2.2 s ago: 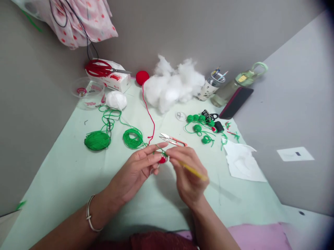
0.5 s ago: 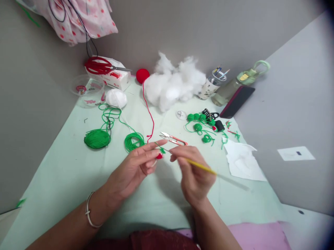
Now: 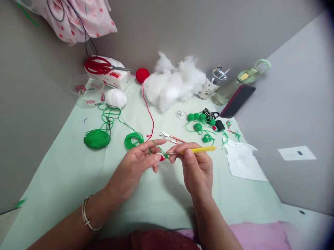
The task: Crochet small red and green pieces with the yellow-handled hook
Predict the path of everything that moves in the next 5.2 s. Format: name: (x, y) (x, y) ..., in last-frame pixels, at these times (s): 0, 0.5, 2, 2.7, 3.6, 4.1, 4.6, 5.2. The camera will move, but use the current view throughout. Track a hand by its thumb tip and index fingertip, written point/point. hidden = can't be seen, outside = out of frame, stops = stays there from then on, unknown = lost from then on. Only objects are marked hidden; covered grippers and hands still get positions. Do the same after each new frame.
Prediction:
yellow-handled crochet hook: (202, 149) (188, 196) (202, 150) (194, 180) (206, 158) (203, 152) (182, 187) (197, 170)
small red, white and green crochet piece: (163, 157) (160, 154) (165, 157) (160, 155) (157, 153) (162, 156) stops
left hand: (164, 152)/(167, 141) (161, 150)/(157, 135) (165, 153)/(168, 142) (163, 153)/(162, 139) (161, 148)/(164, 140) (163, 151)/(165, 141) (165, 152)/(166, 142) (162, 150)/(166, 144)
right hand: (186, 150)/(176, 152) (168, 168)/(158, 163) (183, 150)/(175, 151) (171, 163)/(160, 159) (182, 153)/(173, 150) (185, 151)/(174, 152) (170, 163)/(158, 157) (173, 158)/(166, 153)

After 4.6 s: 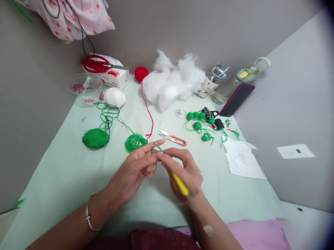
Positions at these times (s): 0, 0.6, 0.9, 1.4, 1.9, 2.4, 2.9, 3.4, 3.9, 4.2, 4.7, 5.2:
yellow-handled crochet hook: (181, 185) (196, 168) (196, 155) (194, 178) (194, 158) (201, 152) (203, 151) (195, 189) (201, 155) (177, 184) (199, 149) (199, 152)
left hand: (164, 151)/(166, 141) (161, 149)/(165, 143) (166, 152)/(168, 143) (163, 151)/(162, 137) (165, 152)/(167, 139) (161, 149)/(163, 139) (162, 151)/(164, 141) (161, 151)/(159, 138) (161, 150)/(163, 139) stops
right hand: (169, 162)/(158, 156) (172, 157)/(165, 152) (176, 150)/(168, 150) (171, 163)/(160, 159) (175, 152)/(166, 152) (181, 149)/(173, 149) (183, 150)/(172, 152) (169, 167)/(160, 159) (181, 152)/(171, 152) (165, 160)/(156, 153) (180, 148)/(171, 149) (178, 151)/(170, 150)

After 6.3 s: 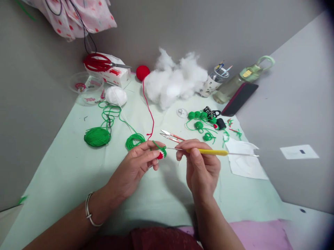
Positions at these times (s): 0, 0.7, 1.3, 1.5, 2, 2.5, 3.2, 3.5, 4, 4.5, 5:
yellow-handled crochet hook: (210, 152) (202, 159) (205, 151) (203, 149) (196, 151) (203, 146) (202, 155) (189, 174) (179, 189) (170, 179) (146, 168)
small red, white and green crochet piece: (162, 154) (165, 157) (163, 156) (164, 157) (166, 157) (166, 158) (163, 155) (155, 154) stops
left hand: (162, 150)/(164, 146) (167, 153)/(169, 141) (165, 152)/(164, 136) (166, 154)/(163, 135) (170, 156)/(163, 133) (169, 155)/(163, 134) (165, 153)/(158, 136) (159, 149)/(153, 135) (163, 153)/(152, 136) (156, 144)/(158, 139) (157, 142)/(152, 143)
right hand: (192, 148)/(183, 149) (179, 152)/(171, 150) (186, 150)/(175, 153) (185, 149)/(175, 152) (176, 150)/(169, 151) (188, 147)/(177, 151) (181, 150)/(171, 150) (166, 162)/(157, 157) (163, 166)/(155, 157) (165, 164)/(157, 149) (163, 160)/(155, 150)

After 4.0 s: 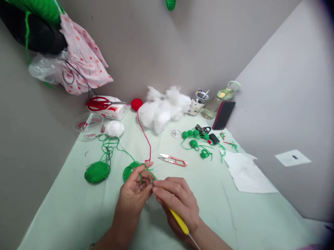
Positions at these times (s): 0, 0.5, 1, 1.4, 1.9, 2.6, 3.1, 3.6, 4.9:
yellow-handled crochet hook: (180, 222) (169, 211) (145, 202) (144, 201) (142, 197) (144, 199) (145, 203) (143, 203) hidden
small red, white and green crochet piece: (153, 183) (153, 182) (152, 181) (154, 186) (153, 184) (154, 182) (157, 180) (155, 176) (155, 183)
left hand: (160, 182)/(149, 164) (153, 173)/(155, 166) (154, 171)/(149, 172) (155, 171)/(154, 173) (152, 170)/(152, 171) (156, 172)/(154, 173) (157, 173)/(157, 176) (157, 174)/(153, 177) (159, 176)/(156, 173)
right hand: (162, 197)/(152, 188) (164, 194)/(153, 179) (161, 190)/(152, 181) (153, 183)/(154, 179) (155, 184)/(150, 178) (159, 179)/(155, 180) (163, 175)/(162, 182) (163, 171)/(165, 174) (153, 184)/(157, 183)

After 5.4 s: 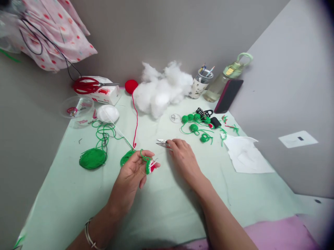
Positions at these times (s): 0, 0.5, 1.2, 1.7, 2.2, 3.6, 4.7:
yellow-handled crochet hook: hidden (134, 181) hidden hidden (136, 192) (137, 187) (136, 188)
small red, white and green crochet piece: (151, 167) (143, 159) (144, 160) (146, 161) (151, 170) (147, 167) (146, 168)
orange thread snips: (168, 144) (167, 161) (159, 166) (161, 166) (173, 156) (165, 161) (160, 165)
left hand: (154, 158)/(151, 156) (144, 153)/(143, 151) (147, 157)/(145, 152) (148, 157)/(147, 153) (156, 158)/(152, 154) (152, 163)/(147, 164) (152, 165)/(147, 166)
right hand: (173, 149)/(166, 144) (168, 155)/(160, 157) (150, 174)/(149, 165) (151, 173)/(150, 167) (160, 166)/(163, 161) (170, 157)/(159, 171) (158, 165)/(160, 175)

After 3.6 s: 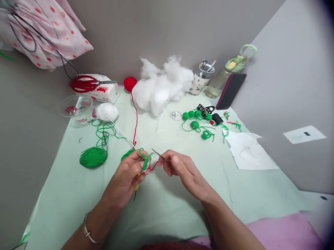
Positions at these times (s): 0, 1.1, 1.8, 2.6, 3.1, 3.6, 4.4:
yellow-handled crochet hook: (137, 185) (135, 187) (133, 191) (132, 191) (132, 192) (132, 192) (138, 176)
small red, white and green crochet piece: (147, 165) (145, 166) (146, 170) (147, 174) (145, 175) (145, 174) (139, 158)
orange thread snips: (164, 159) (160, 163) (164, 165) (165, 170) (162, 169) (161, 169) (169, 141)
left hand: (152, 162)/(146, 162) (152, 163)/(146, 164) (152, 168)/(146, 169) (152, 172)/(143, 173) (152, 169)/(144, 172) (152, 171)/(145, 171) (137, 150)/(143, 145)
right hand: (170, 155)/(159, 169) (158, 163)/(160, 173) (162, 166)/(164, 174) (162, 173)/(161, 174) (160, 171)/(159, 174) (160, 170)/(161, 177) (140, 180)/(130, 180)

